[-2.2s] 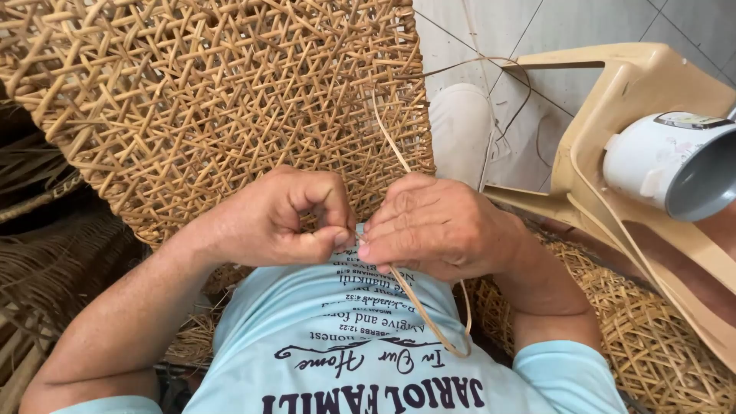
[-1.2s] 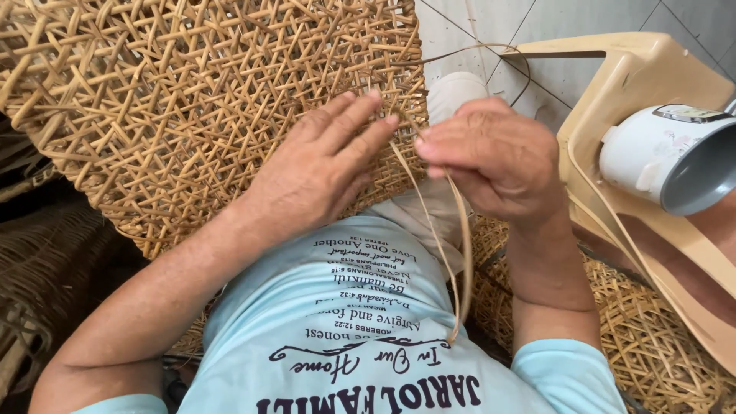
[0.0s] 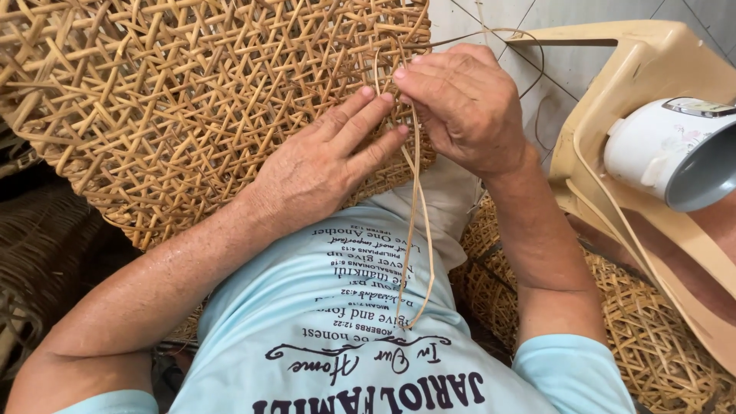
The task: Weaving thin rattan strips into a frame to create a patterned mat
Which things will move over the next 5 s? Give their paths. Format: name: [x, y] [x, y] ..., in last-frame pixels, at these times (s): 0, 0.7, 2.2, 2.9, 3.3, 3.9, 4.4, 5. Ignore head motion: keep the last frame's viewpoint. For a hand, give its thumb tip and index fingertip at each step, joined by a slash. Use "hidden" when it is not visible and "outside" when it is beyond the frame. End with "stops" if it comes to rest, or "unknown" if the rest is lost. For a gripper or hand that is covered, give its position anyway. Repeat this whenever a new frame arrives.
thin rattan strip: [416, 316] [406, 309] [399, 311] [400, 279] [398, 310] [364, 310] [354, 308] [328, 295]
left hand: [364, 164]/[401, 125] [370, 171]/[397, 133] [367, 174]/[394, 140] [367, 178]/[400, 144] [365, 163]/[397, 136] [361, 165]/[396, 126] [367, 167]/[398, 126] [369, 176]/[397, 150]
right hand: [402, 89]/[396, 79] [400, 82]/[387, 69] [388, 77]/[375, 69] [434, 30]/[427, 21] [449, 48]/[447, 38] [384, 76]/[375, 58] [364, 63]/[363, 52] [340, 76]/[361, 86]

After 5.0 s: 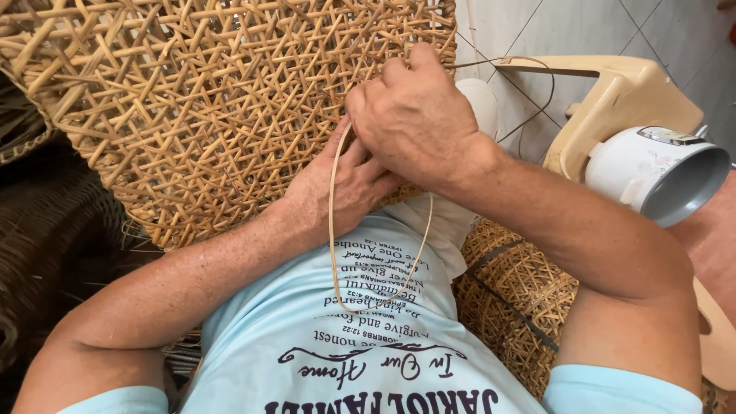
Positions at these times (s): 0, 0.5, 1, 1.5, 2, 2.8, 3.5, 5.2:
thin rattan strip: [339, 301] [422, 276] [482, 277] [596, 190] [625, 171] [637, 155] [629, 151] [639, 154]
left hand: [380, 188]/[408, 165] [368, 184]/[413, 156] [376, 177]/[411, 157] [336, 102]/[354, 51] [344, 98]/[357, 35] [351, 90]/[373, 56] [350, 94]/[375, 64] unknown
right hand: [363, 95]/[382, 104] [412, 73]/[402, 70] [430, 62]/[423, 53] [435, 57]/[423, 44] [432, 54]/[418, 44] [431, 55]/[420, 46] [427, 57]/[418, 50] [430, 59]/[429, 51]

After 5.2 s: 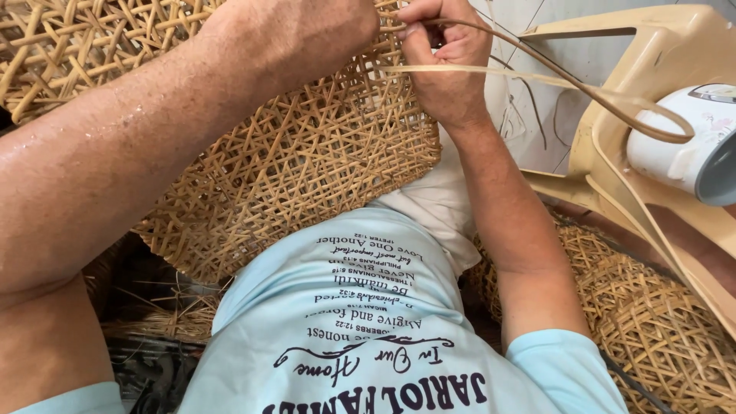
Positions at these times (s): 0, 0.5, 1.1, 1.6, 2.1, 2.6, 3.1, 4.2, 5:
thin rattan strip: [644, 106] [639, 107] [644, 228] [628, 257] [521, 281] [520, 290] [538, 281] [396, 235] [333, 258]
right hand: [407, 29]/[402, 19] [406, 24]/[400, 14] [453, 9]/[447, 1] [447, 9]/outside [414, 83]/[417, 62] [428, 81]/[430, 68] [420, 80]/[416, 62] [398, 106]/[400, 84] [421, 132]/[406, 118]

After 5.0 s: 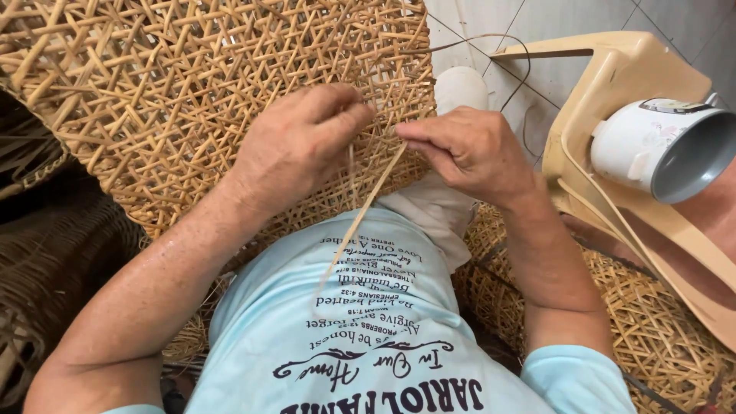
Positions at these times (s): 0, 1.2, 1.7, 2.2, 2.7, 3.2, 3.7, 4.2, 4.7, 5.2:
thin rattan strip: [331, 270] [331, 287] [310, 320] [336, 107] [333, 145] [315, 168] [310, 170] [309, 162] [301, 166] [300, 163]
left hand: [353, 128]/[366, 103] [337, 187]/[359, 160] [329, 122]/[344, 124] [319, 59]/[316, 67] [348, 72]/[343, 68] [342, 70]/[344, 70] [336, 69]/[336, 65] [332, 76]/[331, 70] [334, 71]/[338, 68] [337, 69]/[343, 63]
right hand: [415, 144]/[400, 131] [396, 77]/[381, 67] [346, 140]/[336, 132] [373, 102]/[369, 82] [379, 80]/[380, 58] [372, 85]/[364, 62] [378, 88]/[355, 65] [372, 93]/[349, 72] stops

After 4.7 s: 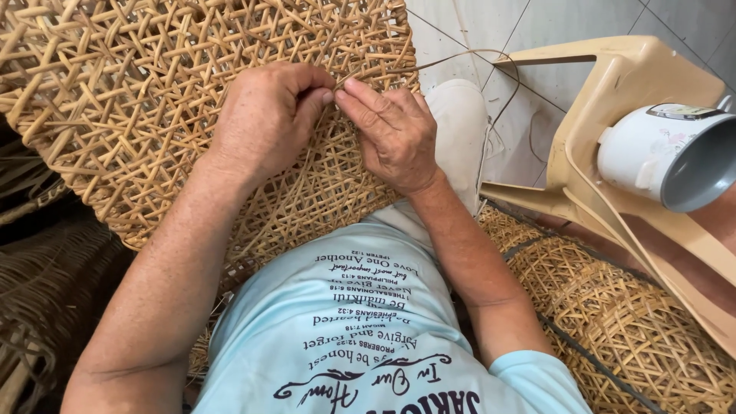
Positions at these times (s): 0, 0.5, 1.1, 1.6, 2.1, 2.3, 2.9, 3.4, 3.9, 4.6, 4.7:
thin rattan strip: [294, 186] [293, 185] [297, 175] [314, 189] [289, 305] [287, 304] [299, 242] [499, 218] [640, 163] [630, 175] [629, 164]
left hand: [323, 95]/[327, 92] [325, 93]/[331, 88] [319, 88]/[325, 82] [316, 101]/[325, 67] [329, 118]/[337, 42] [334, 116]/[332, 50] [352, 106]/[345, 54] [309, 136]/[309, 116] [308, 85]/[298, 78] [323, 70]/[314, 63] [325, 68]/[316, 63]
right hand: [362, 111]/[338, 97] [364, 114]/[338, 100] [365, 109]/[343, 94] [355, 87]/[342, 66] [359, 89]/[341, 75] [360, 99]/[341, 77] [357, 102]/[351, 85] [364, 65]/[358, 63] [369, 56]/[372, 57] [378, 53]/[384, 65] [377, 53]/[384, 66]

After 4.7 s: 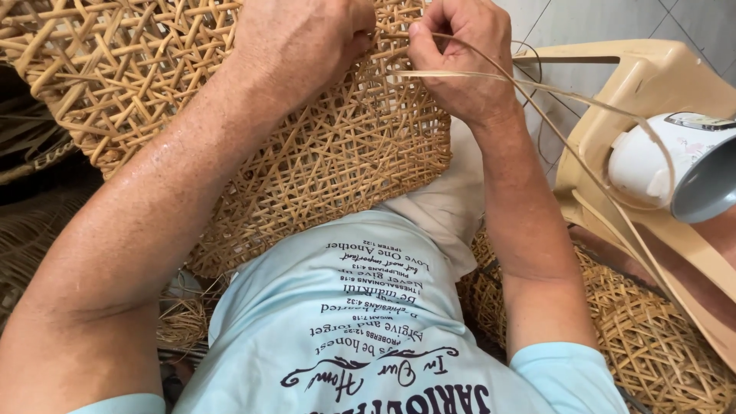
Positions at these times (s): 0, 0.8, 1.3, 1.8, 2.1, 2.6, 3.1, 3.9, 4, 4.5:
thin rattan strip: [665, 161] [573, 232] [581, 273] [489, 315] [492, 308] [579, 274] [598, 244] [633, 164] [655, 196] [602, 67]
left hand: [361, 41]/[353, 36] [352, 21]/[352, 26] [363, 29]/[365, 30] [366, 26]/[362, 33] [369, 33]/[367, 34] [370, 31]/[363, 34] [313, 31]/[309, 31] [360, 23]/[354, 20] [360, 24]/[355, 21] [343, 101]/[348, 70]
right hand: [418, 30]/[424, 44] [417, 34]/[424, 46] [424, 36]/[432, 48] [412, 47]/[421, 62] [417, 49]/[424, 65] [434, 43]/[443, 62] [434, 38]/[443, 56] [430, 30]/[435, 55] [433, 27]/[438, 57] [445, 20]/[461, 62]

